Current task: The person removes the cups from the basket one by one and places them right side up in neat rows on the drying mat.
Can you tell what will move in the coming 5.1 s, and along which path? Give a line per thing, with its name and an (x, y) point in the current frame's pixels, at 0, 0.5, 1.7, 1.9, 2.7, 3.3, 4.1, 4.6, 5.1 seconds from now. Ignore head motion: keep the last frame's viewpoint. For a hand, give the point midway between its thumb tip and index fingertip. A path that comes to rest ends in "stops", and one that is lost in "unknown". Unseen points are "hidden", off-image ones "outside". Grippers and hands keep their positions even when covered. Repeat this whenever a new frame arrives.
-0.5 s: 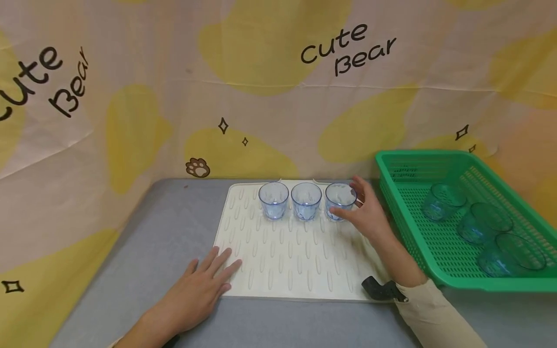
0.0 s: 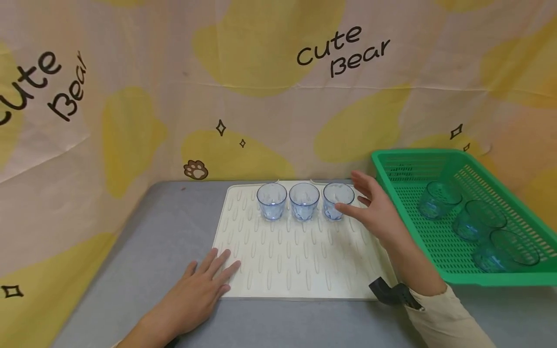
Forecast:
clear blue cup: (439, 200) (439, 200) (439, 200) (439, 200) (434, 202) (424, 203) (424, 195) (423, 186) (434, 191)
right hand: (343, 187) (354, 183) (429, 178) (431, 181) (428, 193) (419, 196) (418, 190) (421, 181) (430, 185)

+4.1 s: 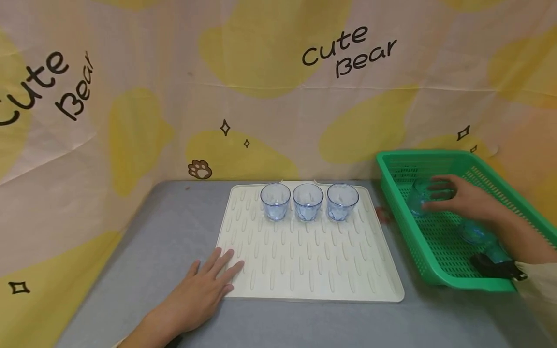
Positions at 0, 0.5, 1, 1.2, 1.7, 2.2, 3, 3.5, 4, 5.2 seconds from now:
clear blue cup: (430, 197) (429, 188) (441, 194) (441, 195) (419, 208) (389, 221) (358, 237) (329, 237) (302, 232) (274, 236)
right hand: (424, 192) (426, 182) (436, 187) (437, 189) (416, 207) (384, 218) (350, 235) (322, 237) (295, 232) (267, 235)

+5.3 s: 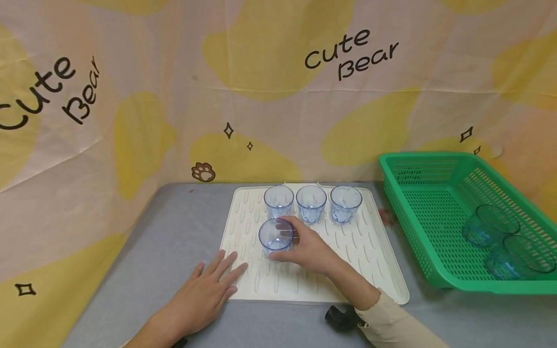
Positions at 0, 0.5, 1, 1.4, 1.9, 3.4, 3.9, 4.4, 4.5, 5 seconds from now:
clear blue cup: (519, 258) (519, 258) (519, 258) (519, 258) hidden hidden (480, 250) (462, 245) stops
right hand: (270, 238) (274, 238) (309, 246) (347, 243) (441, 218) unknown

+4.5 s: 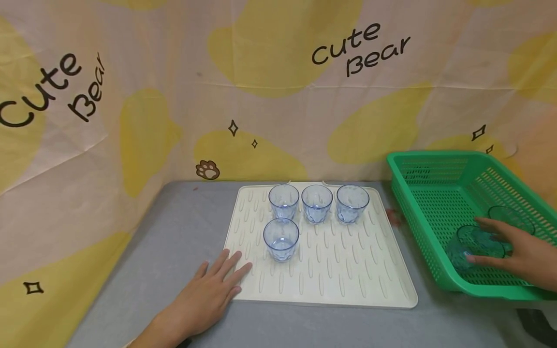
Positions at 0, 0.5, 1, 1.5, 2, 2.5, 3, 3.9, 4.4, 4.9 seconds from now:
clear blue cup: (474, 247) (474, 248) (474, 239) (473, 227) (473, 224) (469, 223) (466, 220) (453, 221) (424, 228) (383, 232)
right hand: (472, 236) (473, 243) (472, 236) (470, 220) (468, 217) (463, 216) (461, 216) (449, 221) (418, 226) (376, 230)

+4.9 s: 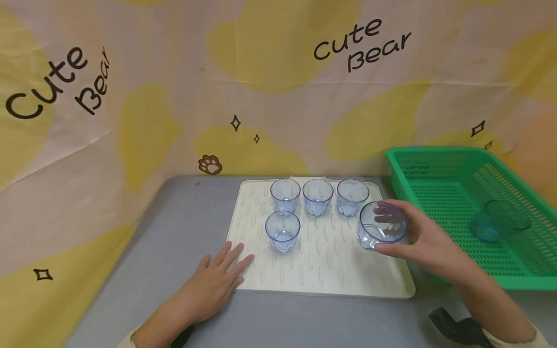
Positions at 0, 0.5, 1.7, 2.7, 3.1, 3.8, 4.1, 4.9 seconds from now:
clear blue cup: (381, 225) (342, 235) (321, 233) stops
right hand: (375, 223) (336, 233) (316, 231) (315, 233) (324, 229) (380, 229) (433, 215) (504, 204)

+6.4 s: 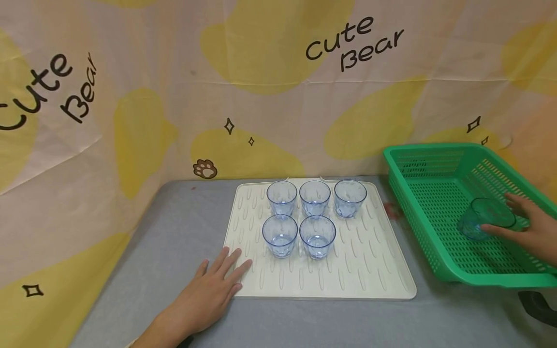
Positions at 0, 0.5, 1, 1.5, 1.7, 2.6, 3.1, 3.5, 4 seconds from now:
clear blue cup: (486, 219) (483, 227) (479, 228) (486, 225) (488, 224) (488, 210) (477, 211) (471, 212) (449, 216)
right hand: (496, 209) (485, 218) (484, 225) unknown

